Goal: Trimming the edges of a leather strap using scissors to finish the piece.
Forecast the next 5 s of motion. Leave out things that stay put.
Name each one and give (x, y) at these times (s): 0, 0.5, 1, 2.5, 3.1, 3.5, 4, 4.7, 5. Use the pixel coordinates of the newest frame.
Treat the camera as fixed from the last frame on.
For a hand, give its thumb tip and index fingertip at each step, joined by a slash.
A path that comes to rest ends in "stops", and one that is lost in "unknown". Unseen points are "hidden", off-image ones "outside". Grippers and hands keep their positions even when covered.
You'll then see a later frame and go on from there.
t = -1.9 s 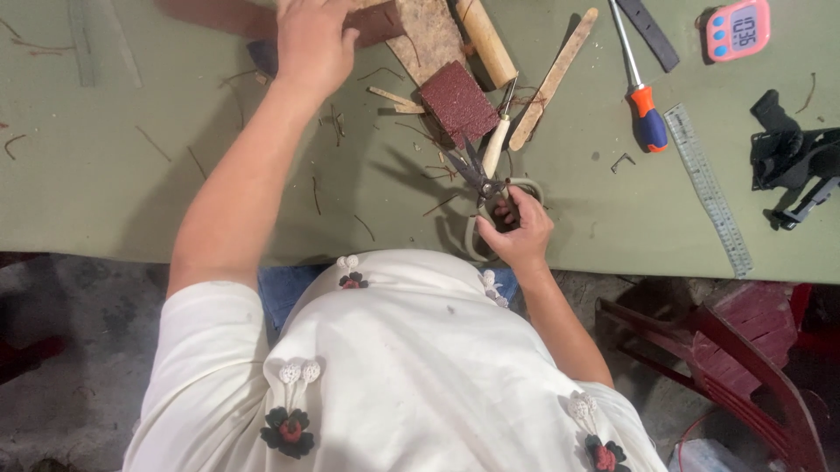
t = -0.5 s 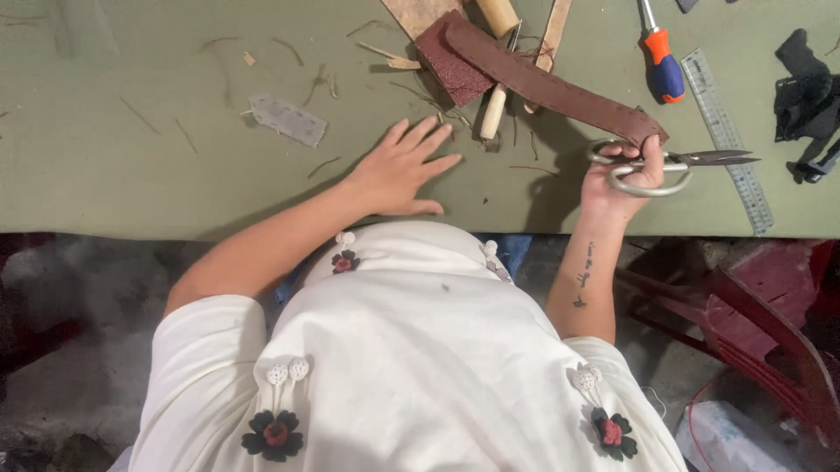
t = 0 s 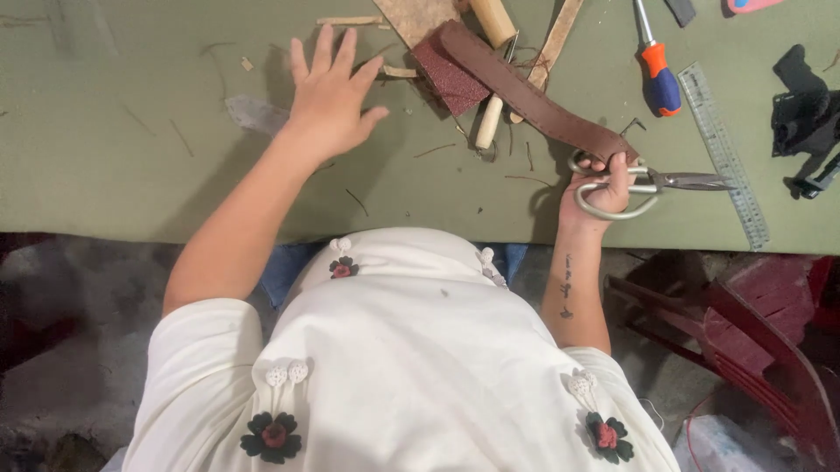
large metal scissors: (650, 184) (646, 184) (644, 180) (561, 61) (546, 104) (443, 167) (434, 163) (439, 167) (445, 164)
brown leather strap: (532, 102) (533, 108) (529, 110) (397, 97) (376, 80) (366, 59) (362, 75) (364, 101) (377, 117)
left hand: (390, 111)/(381, 59) (453, 339)/(471, 223) (457, 189)/(464, 140) (292, 104)/(304, 64) (389, 81)/(396, 79) (347, 47)/(367, 39) (362, 62)/(378, 53) (386, 83)/(391, 97) (399, 101)/(407, 119)
right hand: (621, 154)/(623, 157) (616, 154)/(625, 157) (610, 153)/(622, 157) (484, 98)/(499, 74) (473, 152)/(481, 112) (449, 208)/(429, 186) (452, 201)/(420, 192) (459, 224)/(427, 195) (466, 217)/(431, 195)

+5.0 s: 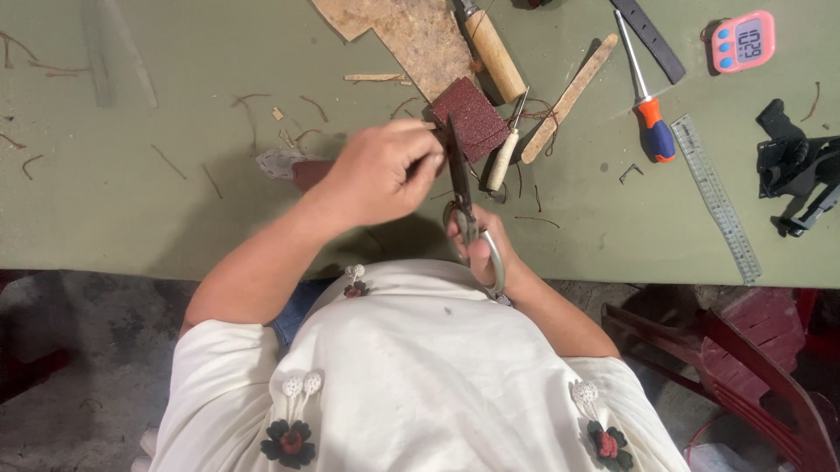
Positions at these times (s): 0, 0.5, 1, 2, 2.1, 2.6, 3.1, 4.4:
large metal scissors: (465, 207) (570, 156) (529, 160) (563, 141) (545, 140) (576, 150) (446, 213) (448, 214)
brown leather strap: (409, 168) (440, 158) (450, 161) (443, 166) (445, 170) (408, 137) (396, 126) (408, 142)
left hand: (431, 154)/(437, 170) (429, 145)/(437, 149) (440, 155)/(451, 156) (429, 148)/(450, 148) (435, 158)/(451, 149) (393, 138)/(403, 135) (385, 122)/(396, 121) (403, 138)/(408, 144)
right hand: (488, 258)/(448, 234) (493, 164)/(507, 159) (472, 152)/(501, 155) (499, 147)/(524, 148) (484, 152)/(511, 152) (536, 167)/(538, 158) (475, 263)/(424, 231) (469, 258)/(441, 246)

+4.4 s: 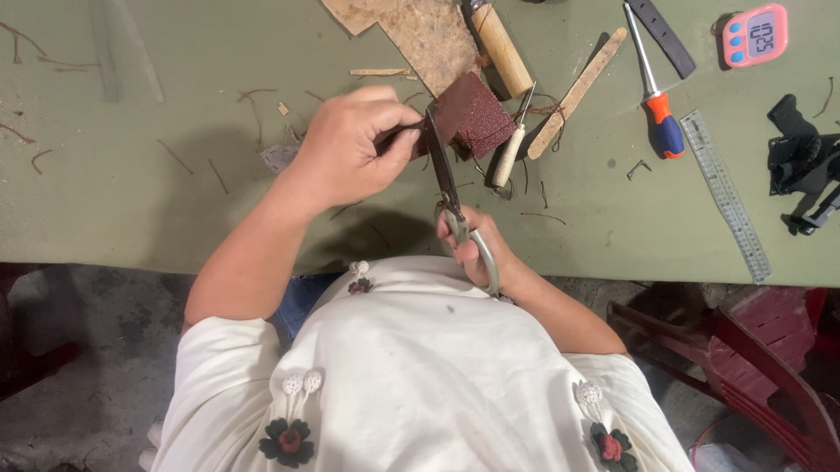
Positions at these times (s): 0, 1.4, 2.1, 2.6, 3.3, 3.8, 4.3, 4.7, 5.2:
large metal scissors: (453, 207) (451, 207) (459, 216) (612, 156) (546, 125) (539, 164) (534, 132) (609, 115) (464, 217)
brown leather strap: (413, 134) (419, 124) (429, 145) (409, 115) (452, 145) (446, 121) (446, 158) (429, 126) (390, 108)
left hand: (408, 130)/(413, 136) (402, 116)/(406, 127) (418, 133)/(426, 143) (397, 124)/(404, 118) (449, 152)/(452, 147) (430, 123)/(422, 142) (453, 167)/(451, 165) (396, 142)/(397, 149) (380, 120)/(385, 120)
right hand: (474, 252)/(446, 240) (486, 259)/(435, 232) (494, 289)/(437, 227) (571, 212)/(538, 171) (466, 145)/(490, 136) (464, 181)/(485, 170) (481, 153)/(508, 131) (551, 141)/(571, 122) (490, 273)/(440, 220)

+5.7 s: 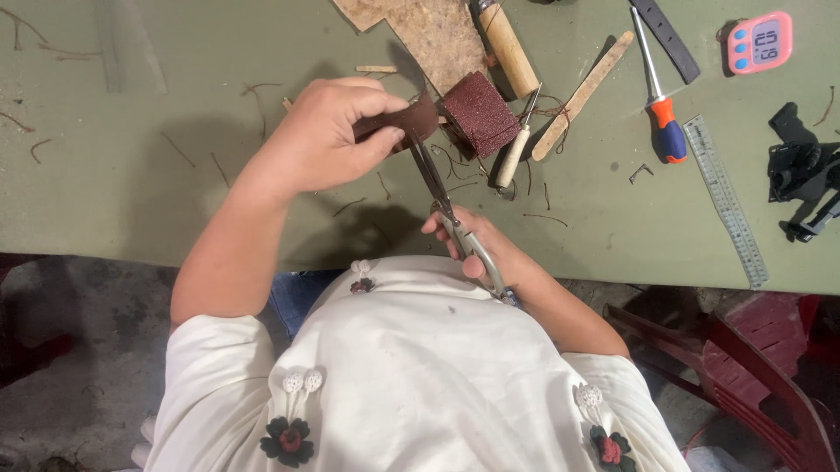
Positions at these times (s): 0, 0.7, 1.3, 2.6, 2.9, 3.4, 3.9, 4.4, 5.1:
large metal scissors: (448, 214) (452, 216) (453, 212) (456, 205) (483, 193) (463, 210) (457, 206) (454, 205) (535, 167)
brown leather strap: (404, 122) (422, 128) (429, 128) (446, 139) (433, 120) (438, 101) (427, 108) (439, 113) (446, 137)
left hand: (397, 131)/(414, 118) (402, 138)/(419, 143) (408, 137)/(420, 145) (423, 166)/(426, 172) (381, 130)/(390, 133) (409, 113)/(416, 108) (400, 117)/(416, 117) (405, 122)/(421, 113) (427, 146)/(438, 140)
right hand: (481, 262)/(428, 231) (489, 268)/(432, 236) (490, 264)/(433, 235) (491, 268)/(439, 228) (507, 258)/(456, 218) (458, 281)/(437, 228) (482, 271)/(435, 224) (481, 268)/(433, 226) (495, 173)/(505, 162)

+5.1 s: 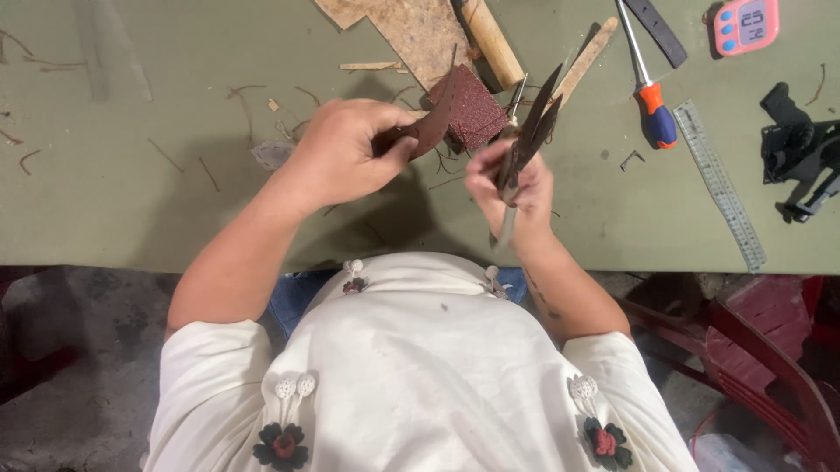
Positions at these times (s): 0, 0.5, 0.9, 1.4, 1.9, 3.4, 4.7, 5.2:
large metal scissors: (518, 157) (497, 142) (500, 150) (578, 121) (498, 154) (428, 214) (434, 202) (441, 201)
brown leather strap: (427, 131) (428, 143) (431, 154) (424, 137) (436, 168) (385, 112) (428, 129) (387, 127)
left hand: (408, 141)/(418, 134) (434, 150)/(440, 152) (437, 156)/(435, 163) (415, 146)/(420, 140) (434, 177)/(440, 162) (343, 110)/(372, 103) (395, 134)/(405, 132) (396, 122)/(387, 116)
right hand: (479, 165)/(489, 153) (443, 148)/(470, 130) (450, 142)/(470, 137) (520, 115)/(542, 112) (456, 161)/(472, 132) (448, 253)/(403, 222) (463, 247)/(421, 234) (476, 261)/(416, 225)

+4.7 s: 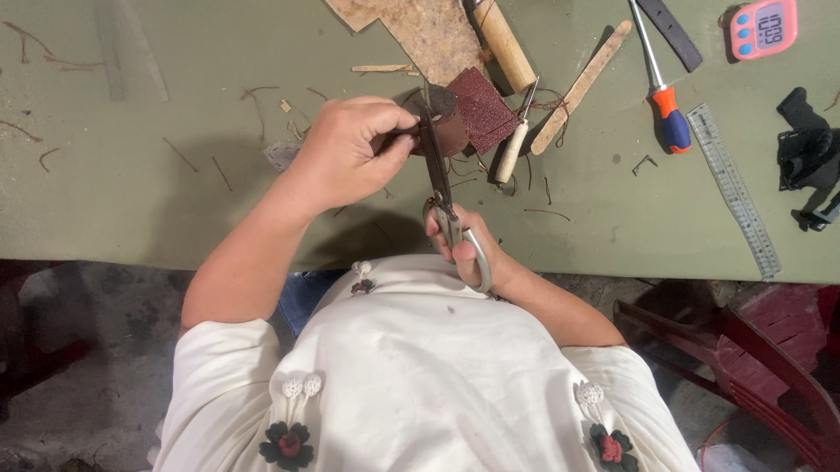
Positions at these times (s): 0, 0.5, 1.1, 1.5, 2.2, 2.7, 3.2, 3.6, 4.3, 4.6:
large metal scissors: (444, 203) (451, 203) (440, 209) (444, 205) (493, 193) (448, 209) (456, 199) (557, 138) (561, 126) (560, 125)
brown leather strap: (440, 131) (399, 128) (405, 115) (405, 119) (415, 122) (404, 117) (402, 130) (430, 141) (451, 152) (447, 150)
left hand: (407, 136)/(416, 134) (408, 124)/(399, 117) (398, 111)/(381, 101) (407, 121)/(394, 106) (389, 118)/(379, 115) (364, 124)/(353, 122) (367, 134)/(368, 130) (400, 135)/(406, 123) (406, 151)/(416, 125) (412, 149)/(409, 119)
right hand: (472, 249)/(430, 235) (485, 263)/(425, 226) (476, 259)/(418, 234) (489, 259)/(421, 230) (478, 228)/(456, 209) (479, 247)/(429, 235) (475, 220)/(437, 229) (494, 174)/(494, 156) (498, 150)/(520, 126) (496, 150)/(519, 128)

